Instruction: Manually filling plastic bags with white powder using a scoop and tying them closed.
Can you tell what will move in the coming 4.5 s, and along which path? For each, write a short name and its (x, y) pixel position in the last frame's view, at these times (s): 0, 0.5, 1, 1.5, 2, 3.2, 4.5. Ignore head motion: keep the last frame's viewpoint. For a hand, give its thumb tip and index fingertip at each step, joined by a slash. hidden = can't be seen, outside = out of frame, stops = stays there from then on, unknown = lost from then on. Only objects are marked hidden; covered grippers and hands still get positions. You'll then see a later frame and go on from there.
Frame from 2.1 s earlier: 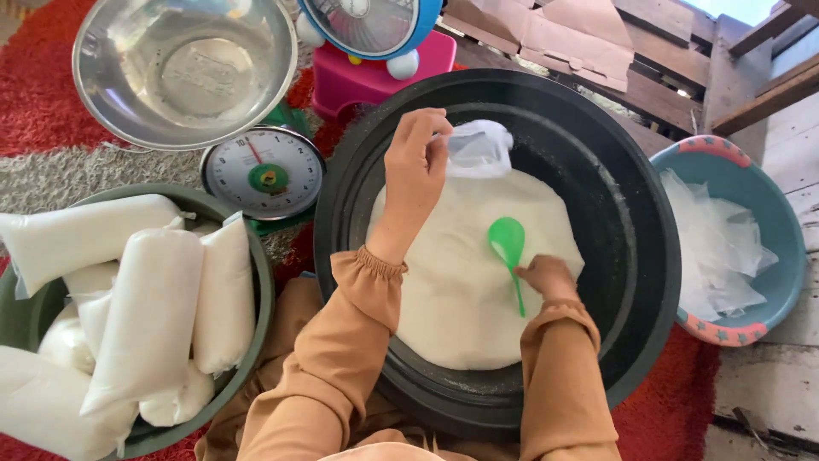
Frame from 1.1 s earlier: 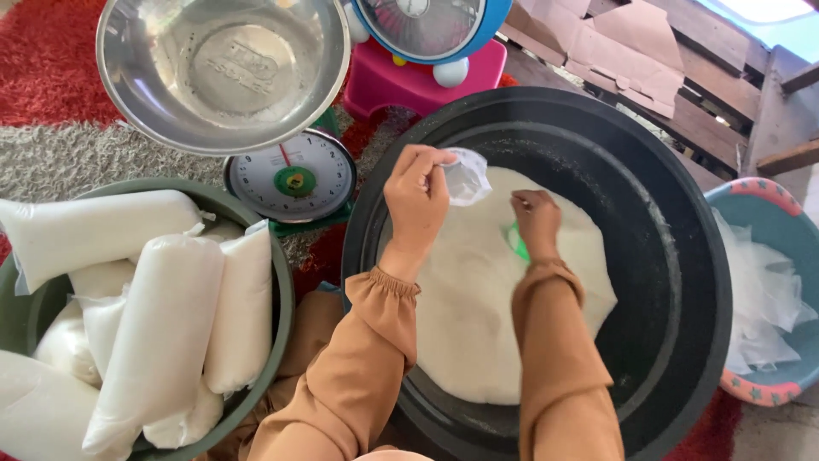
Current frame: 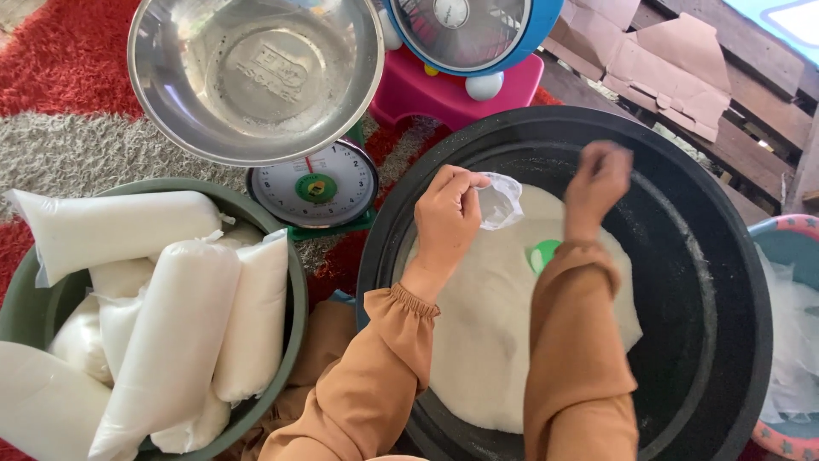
green plastic scoop: (543, 259) (543, 259) (559, 282) (550, 261) (466, 334) (638, 352) (622, 383)
clear plastic bag: (498, 202) (500, 213) (493, 204) (504, 198) (517, 199) (570, 293) (545, 264)
left hand: (467, 183)/(488, 188) (474, 205)/(489, 198) (457, 192)/(490, 180) (473, 188)/(502, 180) (486, 206)/(516, 188) (556, 316)/(602, 278) (532, 265)/(562, 225)
right hand: (594, 148)/(583, 155) (660, 164)/(673, 193) (572, 305)/(580, 302) (560, 286)/(559, 272) (491, 347)/(476, 341) (618, 341)/(608, 328) (631, 382)/(629, 358)

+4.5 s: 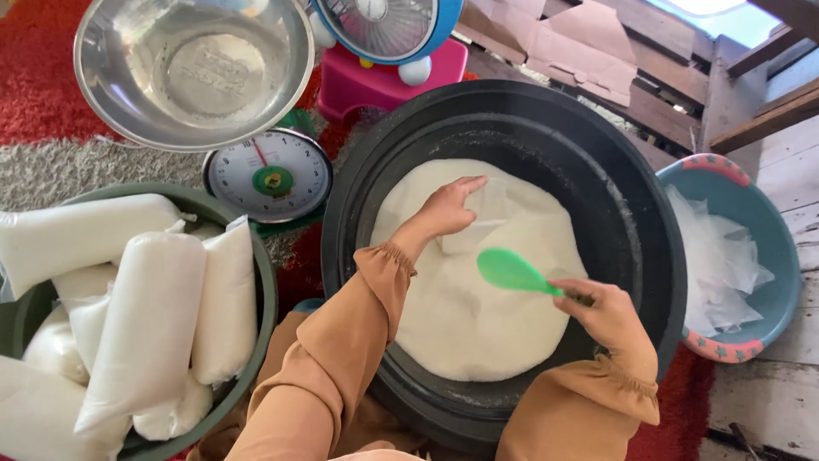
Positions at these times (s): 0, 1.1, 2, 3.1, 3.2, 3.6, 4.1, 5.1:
green plastic scoop: (517, 274) (416, 182) (419, 287) (523, 209) (526, 208) (537, 207) (536, 207) (526, 207)
clear plastic bag: (476, 215) (501, 223) (495, 213) (477, 218) (479, 218) (486, 219) stops
left hand: (465, 217)/(487, 178) (481, 232)/(513, 204) (469, 222)/(499, 187) (481, 224)/(486, 171) (483, 225)/(486, 172) stops
right hand: (557, 302)/(554, 283) (422, 241)/(424, 239) (447, 298)/(431, 291) (531, 249)/(526, 230) (531, 248)/(527, 230) (538, 243)/(533, 225) (538, 243)/(533, 225) (527, 246)/(529, 227)

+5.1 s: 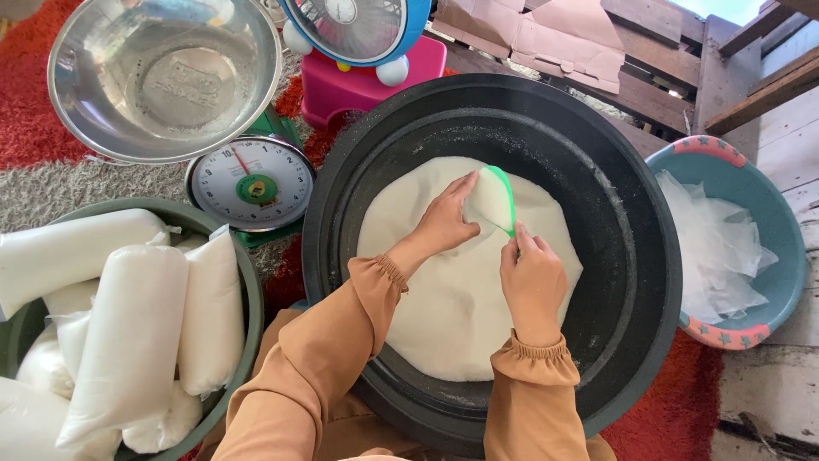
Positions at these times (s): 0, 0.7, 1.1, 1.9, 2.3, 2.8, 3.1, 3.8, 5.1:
green plastic scoop: (498, 205) (494, 204) (491, 203) (576, 242) (497, 276) (528, 229) (527, 195) (496, 202) (488, 202)
right hand: (515, 244)/(517, 225) (508, 244)/(511, 223) (504, 246)/(510, 221) (594, 271)/(594, 255) (538, 297)/(528, 286) (562, 265)/(554, 248) (546, 242)/(545, 224) (516, 248)/(516, 231) (500, 249)/(508, 228)

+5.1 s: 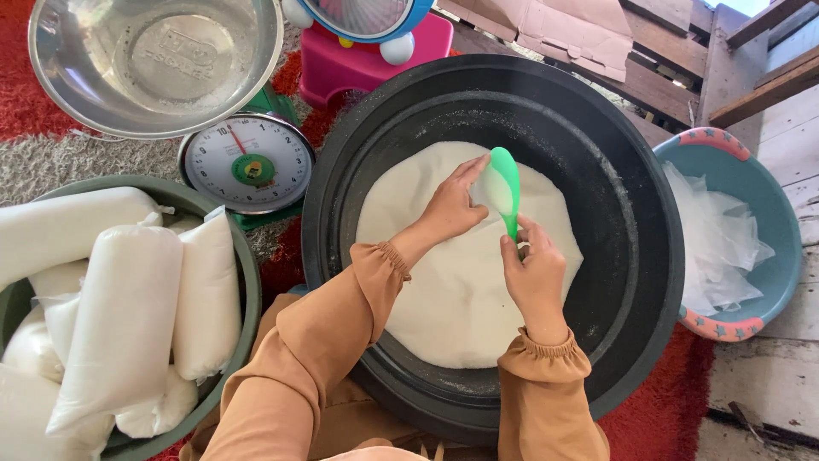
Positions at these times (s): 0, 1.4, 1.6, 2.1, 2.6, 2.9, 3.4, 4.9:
green plastic scoop: (505, 191) (535, 242) (515, 246) stops
left hand: (477, 214)/(490, 157) (475, 215)/(493, 167) (477, 216)/(494, 167) (471, 215)/(489, 168) (472, 217)/(489, 171) stops
right hand: (508, 238)/(518, 217) (561, 276)/(565, 261) (530, 305)/(527, 299) (514, 311)/(509, 309) (509, 311)/(506, 308) (507, 311)/(505, 308) (499, 320)/(498, 314) (489, 308)/(494, 315)

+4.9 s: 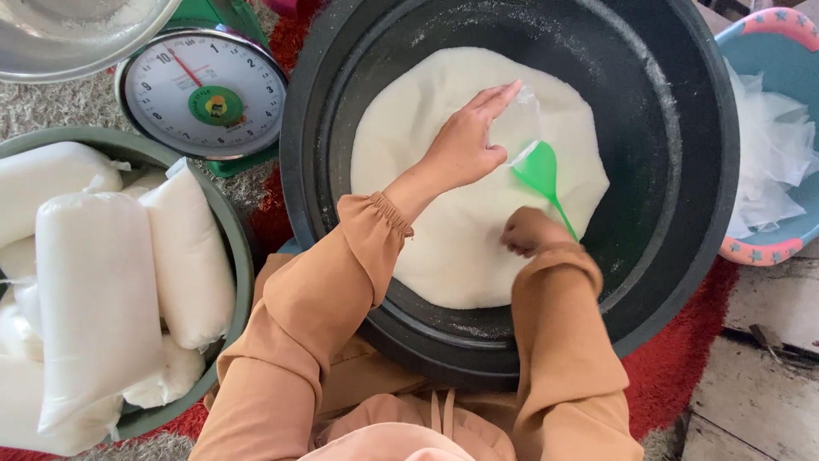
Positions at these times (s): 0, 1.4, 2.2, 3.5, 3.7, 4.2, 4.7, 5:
green plastic scoop: (541, 177) (541, 177) (539, 169) (443, 251) (473, 231) (605, 98) (579, 90) (570, 96)
clear plastic bag: (517, 124) (520, 123) (509, 110) (510, 121) (508, 118) (514, 94) stops
left hand: (492, 146)/(519, 85) (496, 144)/(524, 81) (486, 140)/(511, 66) (479, 145)/(516, 82) (484, 140)/(512, 80) (498, 122)/(501, 52) stops
right hand: (506, 242)/(512, 249) (770, 56)/(763, 59) (548, 204)/(574, 187) (475, 247)/(465, 248) (514, 233)/(496, 232) (624, 152)/(612, 131) (578, 148)/(578, 125) (571, 152)/(570, 129)

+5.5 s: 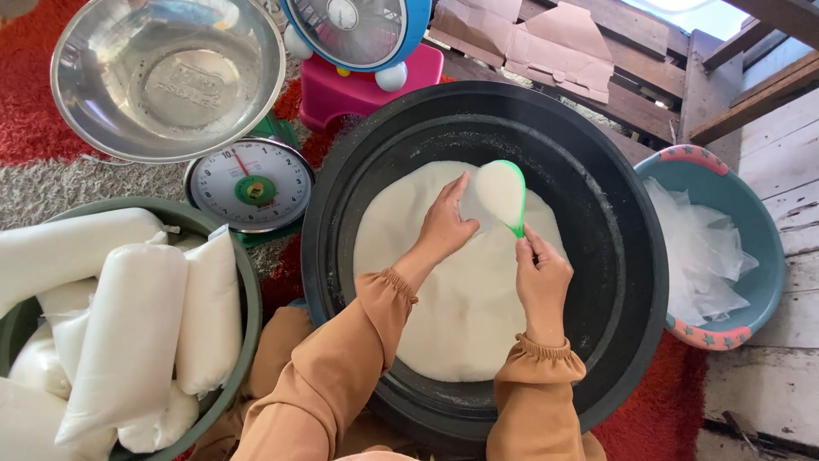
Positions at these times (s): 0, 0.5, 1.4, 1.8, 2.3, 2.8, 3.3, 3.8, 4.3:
green plastic scoop: (504, 200) (502, 200) (499, 201) (498, 197) (521, 185) (534, 181) (438, 280) (407, 305) (450, 268)
left hand: (470, 224)/(467, 172) (470, 225)/(466, 172) (471, 227)/(470, 172) (471, 226)/(468, 174) (468, 235)/(489, 196) (466, 228)/(480, 186) (453, 217)/(464, 160) (454, 221)/(469, 168) (455, 217)/(474, 165)
right hand: (523, 243)/(524, 226) (520, 243)/(522, 224) (512, 242)/(517, 222) (511, 239)/(516, 218) (496, 217)/(501, 219) (517, 225)/(516, 222) (470, 293)/(468, 285) (424, 310)/(419, 304) (496, 285)/(482, 275)

